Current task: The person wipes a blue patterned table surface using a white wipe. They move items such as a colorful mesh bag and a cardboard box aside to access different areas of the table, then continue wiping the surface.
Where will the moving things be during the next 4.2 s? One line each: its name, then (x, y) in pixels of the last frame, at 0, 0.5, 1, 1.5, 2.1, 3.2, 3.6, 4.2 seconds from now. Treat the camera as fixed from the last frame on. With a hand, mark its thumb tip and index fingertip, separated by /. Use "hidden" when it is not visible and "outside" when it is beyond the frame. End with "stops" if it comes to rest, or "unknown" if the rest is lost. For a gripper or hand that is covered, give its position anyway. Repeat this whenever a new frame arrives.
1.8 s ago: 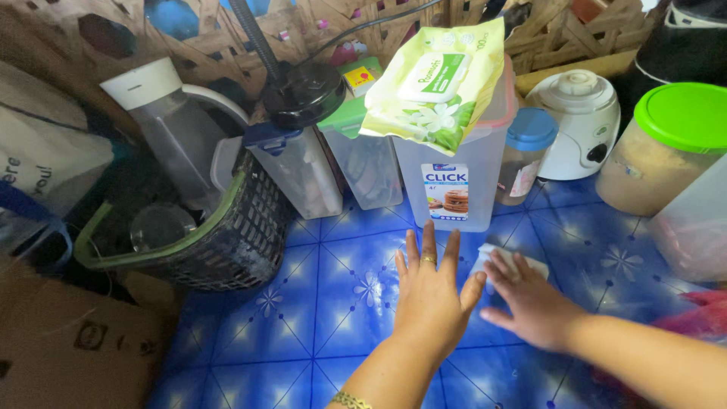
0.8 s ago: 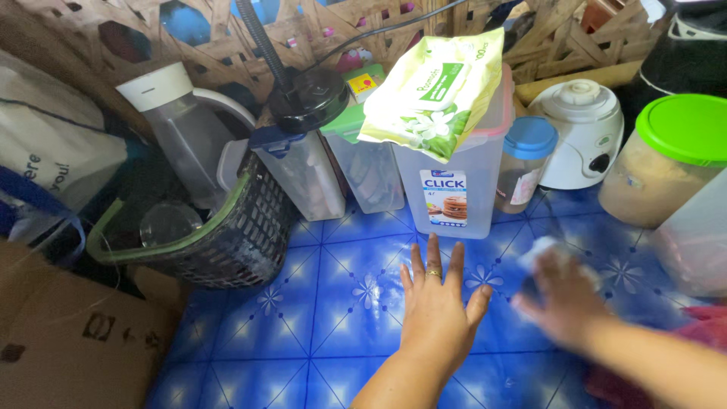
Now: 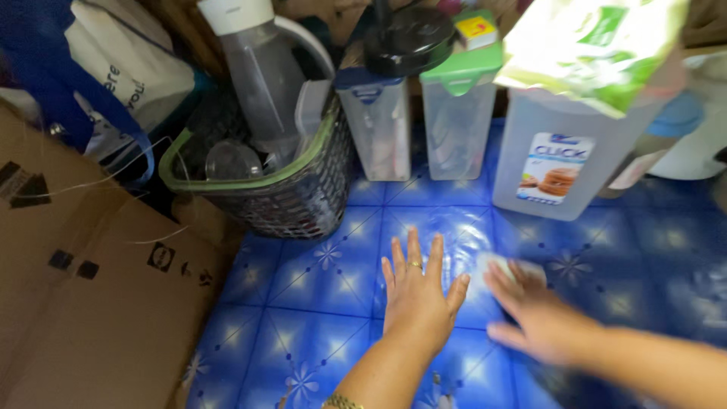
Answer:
white wipe: (509, 273) (445, 255) (457, 249) (469, 243) (445, 308) (326, 354) (232, 307) (265, 248)
left hand: (465, 277)/(435, 235) (415, 268)/(392, 232) (371, 278)/(347, 242) (376, 285)/(349, 246) (483, 338)/(446, 291) (372, 378)/(320, 348) (278, 295)/(226, 295) (306, 246)/(262, 234)
right hand: (495, 331)/(488, 271) (426, 306)/(425, 252) (364, 310)/(350, 278) (443, 280)/(449, 238) (527, 285)/(517, 249) (345, 349)/(339, 338) (319, 296)/(318, 291) (343, 258)/(346, 258)

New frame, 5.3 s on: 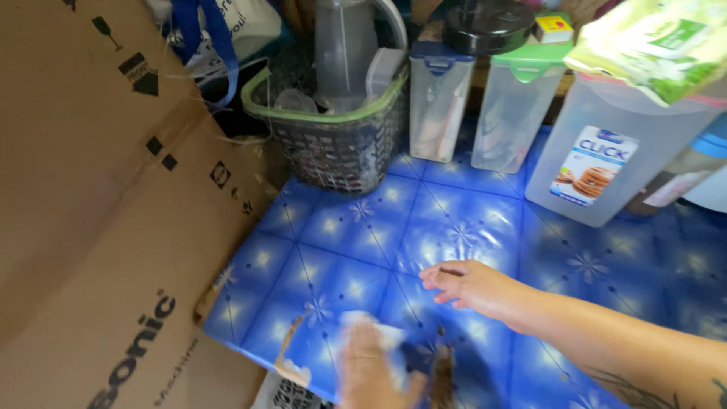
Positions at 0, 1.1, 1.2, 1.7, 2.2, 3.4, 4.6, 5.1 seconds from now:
white wipe: (370, 334) (518, 338) (462, 316) (655, 353) (651, 315) (680, 286) (532, 303) (451, 267)
left hand: (420, 374)/(360, 320) (566, 390)/(503, 323) (516, 350)/(459, 301) outside/(659, 341) (706, 370)/(643, 298) (498, 261)/(471, 238) (428, 246)/(413, 224) (395, 231)/(390, 215)
right hand: (432, 277)/(423, 281) (651, 323)/(615, 320) (660, 324)/(627, 323) outside/(702, 299) outside/(715, 286) (625, 301)/(637, 266) (537, 306)/(526, 301) (461, 281)/(452, 270)

